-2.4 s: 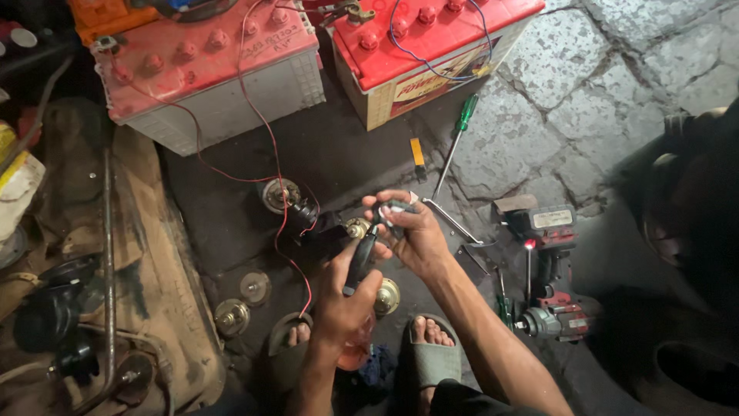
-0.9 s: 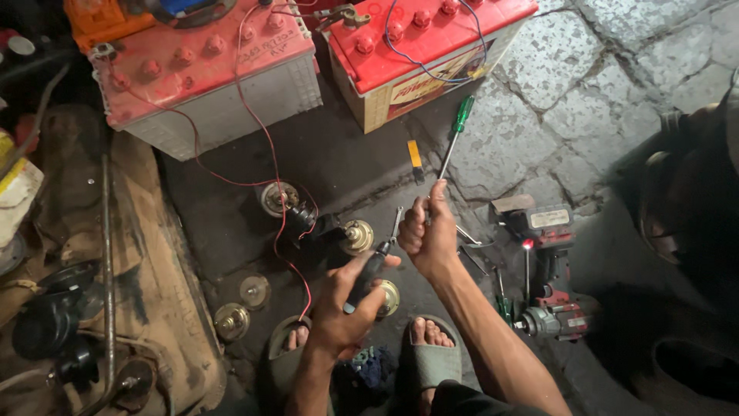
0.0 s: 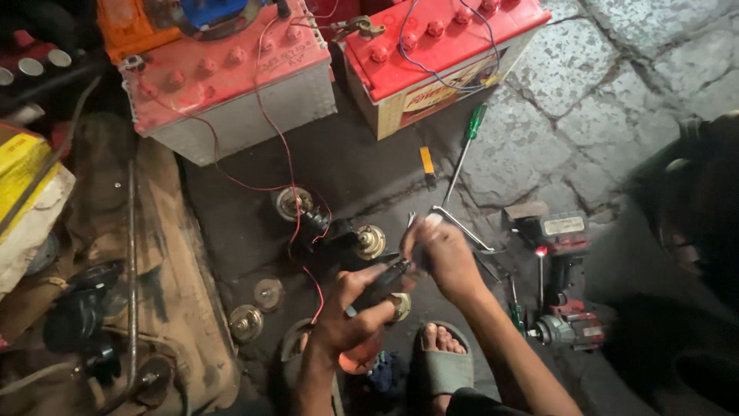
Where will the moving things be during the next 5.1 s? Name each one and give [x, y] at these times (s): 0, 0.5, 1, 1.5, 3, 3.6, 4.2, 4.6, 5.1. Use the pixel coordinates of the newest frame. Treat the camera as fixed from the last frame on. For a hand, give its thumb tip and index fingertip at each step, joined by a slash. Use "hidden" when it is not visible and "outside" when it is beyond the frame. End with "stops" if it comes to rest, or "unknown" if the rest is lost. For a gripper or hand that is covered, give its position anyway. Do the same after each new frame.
dark green scouring pad: [420, 248] [419, 236] [420, 232] [421, 248] [417, 232] [418, 227] [414, 220] [410, 229] [412, 230]
left hand: [394, 312]/[396, 305] [395, 288]/[389, 258] [394, 281]/[393, 273] [394, 296]/[397, 290] [391, 300]/[391, 264] [387, 285]/[386, 258] [395, 288]/[388, 257] [394, 289]/[388, 267] [393, 281]/[382, 254]
right hand: [421, 218]/[409, 250] [431, 205]/[412, 220] [437, 199]/[415, 213] [401, 253]/[395, 246] [442, 200]/[410, 218] [438, 195]/[412, 208] [399, 219]/[396, 204] [416, 207]/[396, 202] [439, 196]/[409, 216]

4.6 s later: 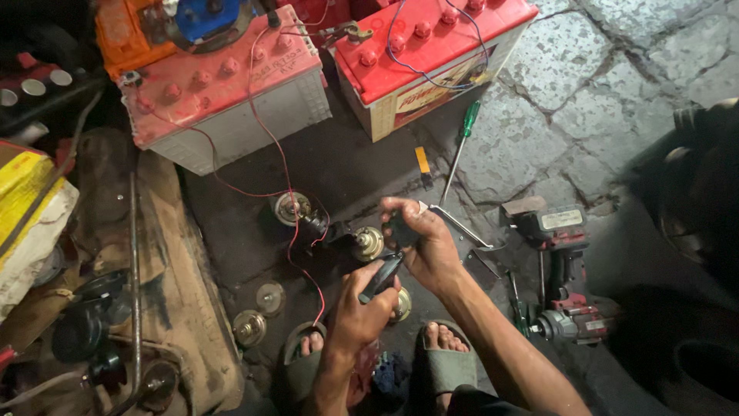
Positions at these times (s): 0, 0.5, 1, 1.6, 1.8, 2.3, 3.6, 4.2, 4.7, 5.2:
dark green scouring pad: [403, 229] [405, 230] [399, 220] [407, 215] [401, 221] [395, 230] [395, 230] [387, 227] stops
left hand: [391, 289]/[385, 268] [389, 282]/[377, 255] [385, 281]/[384, 266] [392, 284]/[385, 249] [393, 282]/[387, 250] [390, 281]/[392, 277] [388, 283]/[385, 274] [385, 282]/[386, 277] [384, 279]/[385, 269] [381, 277]/[378, 266]
right hand: [408, 207]/[388, 202] [431, 195]/[401, 216] [418, 217]/[395, 194] [398, 229]/[400, 217] [392, 234]/[387, 197] [404, 210]/[389, 206] [406, 212]/[391, 205] [397, 216]/[383, 207] [403, 217]/[384, 199] [388, 236]/[382, 208]

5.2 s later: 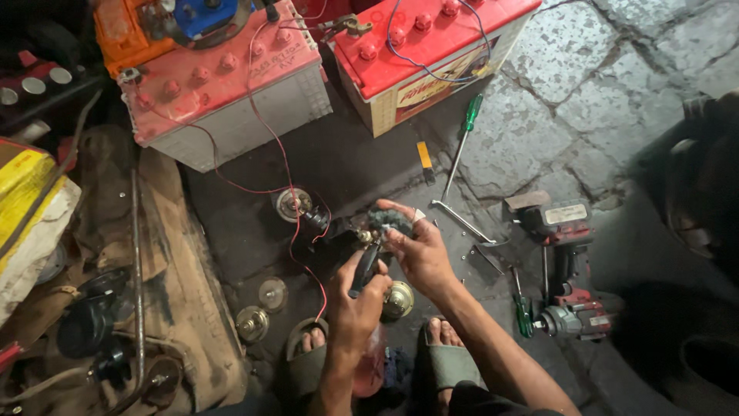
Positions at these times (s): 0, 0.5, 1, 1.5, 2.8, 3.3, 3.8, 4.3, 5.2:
dark green scouring pad: [391, 222] [406, 237] [402, 233] [399, 237] [399, 232] [386, 242] [394, 229] [396, 243] [397, 246]
left hand: [382, 274]/[379, 264] [392, 284]/[390, 278] [393, 282]/[388, 271] [391, 282]/[394, 285] [389, 280]/[379, 262] [390, 286]/[386, 278] [389, 283]/[383, 272] [395, 287]/[392, 282] [390, 282]/[391, 278]
right hand: [389, 233]/[382, 205] [401, 224]/[400, 226] [402, 226]/[392, 216] [422, 208]/[390, 216] [395, 237]/[387, 214] [388, 233]/[381, 221] [393, 228]/[383, 215] [396, 222]/[390, 217] [400, 225]/[385, 225]

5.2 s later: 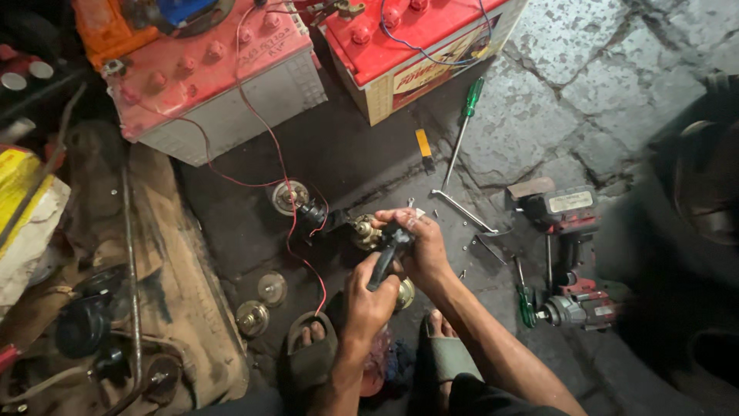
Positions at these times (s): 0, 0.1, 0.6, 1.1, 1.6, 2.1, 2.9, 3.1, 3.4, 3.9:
spray bottle with black trigger and red liquid: [373, 328] [372, 330] [370, 327] [368, 330] [365, 329] [368, 325] [349, 295] [309, 266] [227, 233] [184, 219]
left hand: [392, 274]/[393, 270] [393, 275]/[393, 277] [387, 273]/[387, 271] [387, 272]/[389, 272] [388, 271]/[384, 272] [392, 274]/[392, 264] [363, 264]/[367, 242] [300, 244]/[293, 223] [216, 212]/[199, 194] [161, 198]/[144, 209]
right hand: [401, 216]/[387, 216] [403, 218]/[390, 219] [407, 215]/[391, 218] [407, 213]/[390, 217] [408, 214]/[391, 218] [415, 208]/[400, 213] [400, 217]/[388, 210] [409, 222]/[401, 198] [407, 231]/[393, 206] [406, 221]/[399, 220]

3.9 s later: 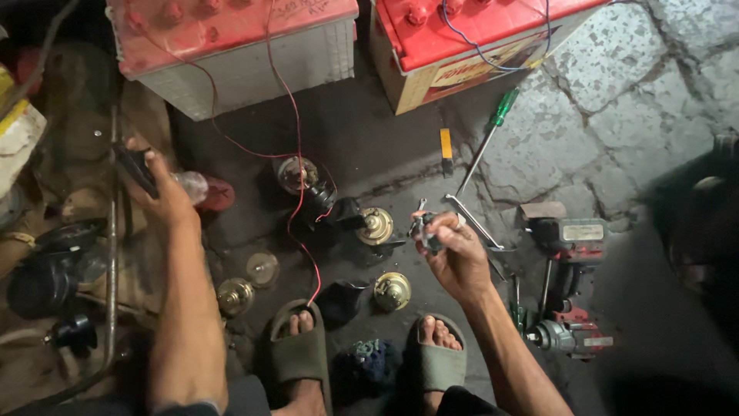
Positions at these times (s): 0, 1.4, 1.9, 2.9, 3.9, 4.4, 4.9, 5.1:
spray bottle with black trigger and red liquid: [179, 185] [201, 197] stops
dark green scouring pad: [428, 235] [443, 223] [480, 244] [470, 305] [491, 392] [479, 380] [465, 342] [478, 355]
round brass horn housing: [391, 290] [391, 282] [406, 284] [479, 268] [493, 326] [476, 310] [456, 305] [454, 297]
left hand: [156, 158]/[131, 165] [404, 307]/[405, 275] [415, 299]/[409, 270] [430, 253]/[475, 250] [459, 304]/[497, 333] [433, 292]/[476, 314] [416, 294]/[454, 293] [405, 286]/[439, 285]
right hand: [442, 230]/[434, 227] [461, 235]/[455, 213] [489, 224]/[482, 221] [466, 322]/[462, 251] outside [507, 412]/[484, 385] [496, 367]/[476, 327] [492, 358]/[489, 338]

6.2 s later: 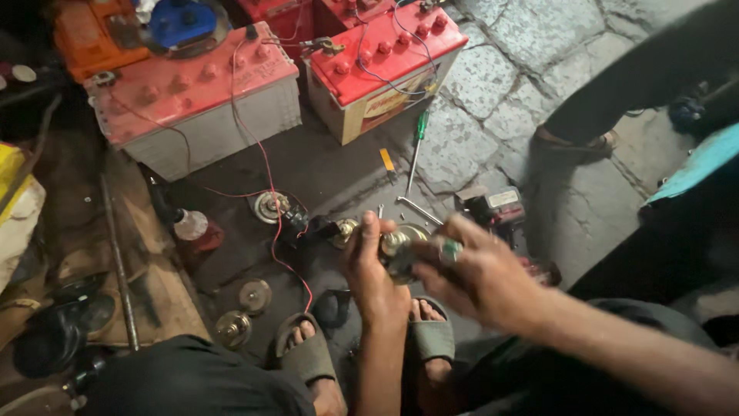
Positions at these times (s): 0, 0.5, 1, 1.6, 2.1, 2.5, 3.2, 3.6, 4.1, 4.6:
dark green scouring pad: [406, 261] [424, 260] [447, 213] [436, 257] [437, 287] [444, 266] [482, 201] [474, 217] [462, 241] [459, 212]
round brass horn housing: [403, 250] [403, 252] [409, 255] [413, 287] [410, 286] [413, 303] [448, 233] [451, 251] [458, 256] [435, 230]
left hand: [359, 215]/[381, 228] [349, 221]/[369, 243] [359, 220]/[375, 244] [378, 228]/[388, 260] [373, 225]/[378, 260] [381, 223]/[392, 246] [464, 260]/[449, 187] [483, 275]/[460, 206] [474, 269]/[478, 241] [444, 246]/[448, 214]
right hand: [419, 266]/[403, 241] [420, 272]/[408, 247] [452, 227]/[444, 212] [443, 284]/[424, 261] [443, 292]/[431, 270] [439, 264]/[433, 254] [480, 204]/[477, 186] [469, 265]/[453, 253] [483, 245]/[453, 235] [495, 221]/[479, 212]

